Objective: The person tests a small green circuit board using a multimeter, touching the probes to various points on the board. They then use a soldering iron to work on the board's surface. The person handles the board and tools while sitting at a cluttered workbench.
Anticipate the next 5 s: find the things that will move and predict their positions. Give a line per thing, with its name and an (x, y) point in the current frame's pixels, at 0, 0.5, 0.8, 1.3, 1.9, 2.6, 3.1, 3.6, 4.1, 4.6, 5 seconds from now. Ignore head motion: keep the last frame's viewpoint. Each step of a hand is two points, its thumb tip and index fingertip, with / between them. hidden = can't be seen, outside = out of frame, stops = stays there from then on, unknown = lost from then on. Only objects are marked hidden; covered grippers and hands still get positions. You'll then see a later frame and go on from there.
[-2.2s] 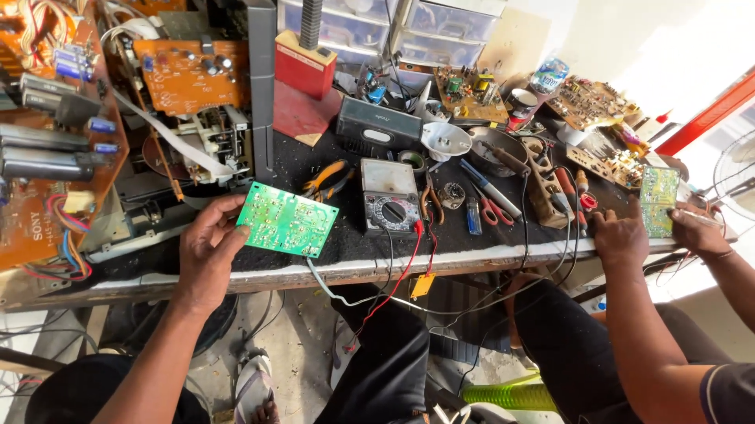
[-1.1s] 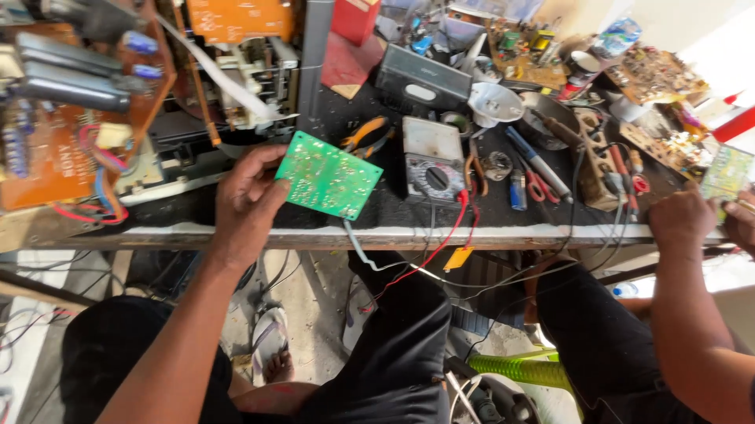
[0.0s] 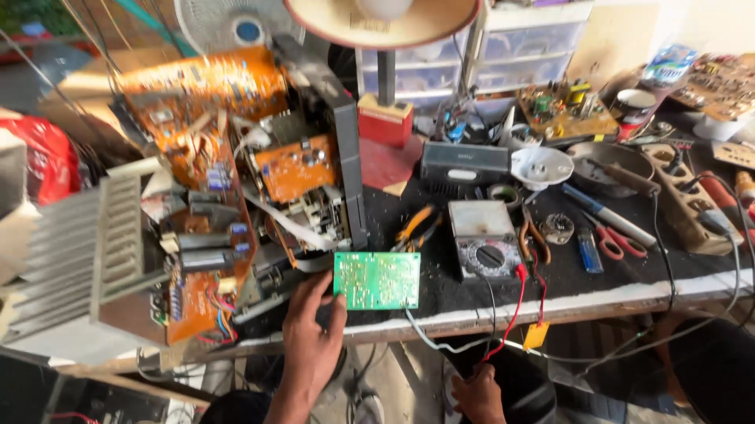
red multimeter probe with lead: (477, 370) (460, 369) (461, 376) (453, 377) (431, 389) (419, 396) (425, 395) (437, 409) (428, 407) (428, 405) (427, 412)
left hand: (341, 299)/(331, 271) (380, 413)/(388, 393) (360, 403)/(334, 411) (390, 357)/(388, 359) outside unknown
right hand: (454, 377)/(472, 373) (454, 377)/(452, 374) (453, 380)/(449, 379) (442, 380)/(440, 381) (445, 381)/(442, 382) (439, 400)/(433, 397) (433, 404)/(431, 400) (457, 414)/(456, 416) (444, 409)/(445, 411) stops

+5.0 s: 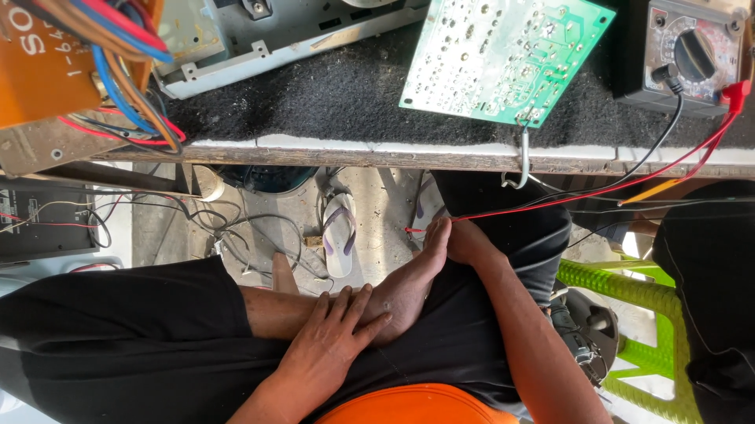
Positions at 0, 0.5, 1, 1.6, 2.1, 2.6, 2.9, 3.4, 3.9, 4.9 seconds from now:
left hand: (349, 342)/(388, 314) (353, 342)/(374, 326) (358, 352)/(378, 332) (367, 303)/(403, 263) (375, 286)/(399, 263) (378, 277)/(420, 236) (411, 267)/(417, 237) (406, 270)/(421, 235) (339, 322)/(341, 292) (338, 350)/(339, 293)
right hand: (439, 233)/(436, 234) (438, 235)/(436, 236) (437, 232)/(439, 236) (436, 239)/(442, 247) (430, 241)/(433, 238) (426, 238)/(426, 218) (428, 242)/(425, 224) stops

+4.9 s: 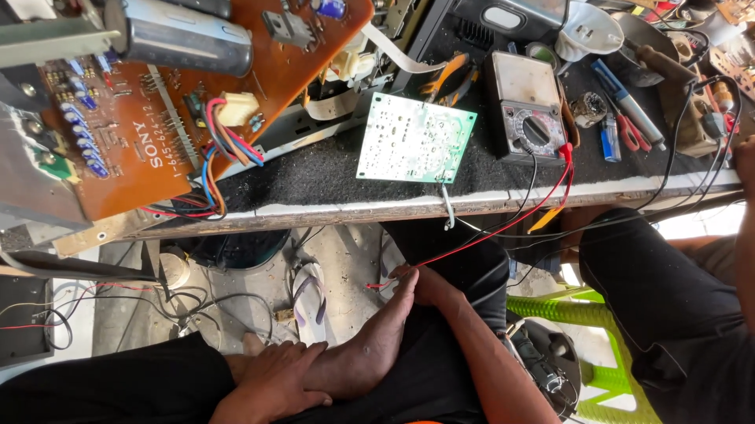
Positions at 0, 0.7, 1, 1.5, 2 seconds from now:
left hand: (329, 404)/(324, 348) (325, 397)/(324, 345) (314, 390)/(323, 345) (321, 396)/(323, 345) (323, 398)/(320, 347)

